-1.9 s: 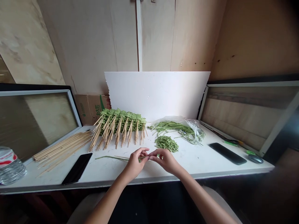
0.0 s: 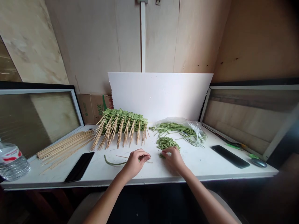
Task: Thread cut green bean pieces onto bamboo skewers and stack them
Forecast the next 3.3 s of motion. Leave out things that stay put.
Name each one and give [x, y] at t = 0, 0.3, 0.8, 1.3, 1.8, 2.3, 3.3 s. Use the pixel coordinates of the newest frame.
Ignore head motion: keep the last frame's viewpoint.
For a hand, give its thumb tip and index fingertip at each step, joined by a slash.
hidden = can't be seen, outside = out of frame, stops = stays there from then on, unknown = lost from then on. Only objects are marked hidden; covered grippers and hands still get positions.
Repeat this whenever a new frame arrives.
long green bean: [123, 164] [121, 164] [125, 164] [125, 163] [123, 163] [120, 163] [147, 158]
short green bean piece: hidden hidden hidden [156, 158] [159, 154] [163, 155] hidden
left hand: [151, 156]/[152, 157] [148, 154]/[152, 154] [150, 157]/[152, 153] [147, 159]/[153, 163] [149, 155]/[152, 159] [146, 153]/[150, 153] [148, 158]/[153, 159]
right hand: [163, 152]/[162, 153] [163, 149]/[163, 154] [154, 154]/[152, 154] [152, 158]/[152, 160] [156, 153]/[154, 153] [162, 153]/[164, 154] [151, 157]/[152, 158]

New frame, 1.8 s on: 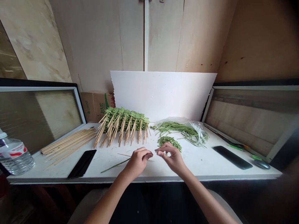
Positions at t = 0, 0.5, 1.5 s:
long green bean: [125, 161] [122, 161] [149, 157]
left hand: [150, 154]/[153, 158] [148, 152]/[152, 152] [150, 156]/[154, 158]
right hand: [158, 152]/[156, 152] [163, 152]/[165, 154] [153, 155]/[153, 157]

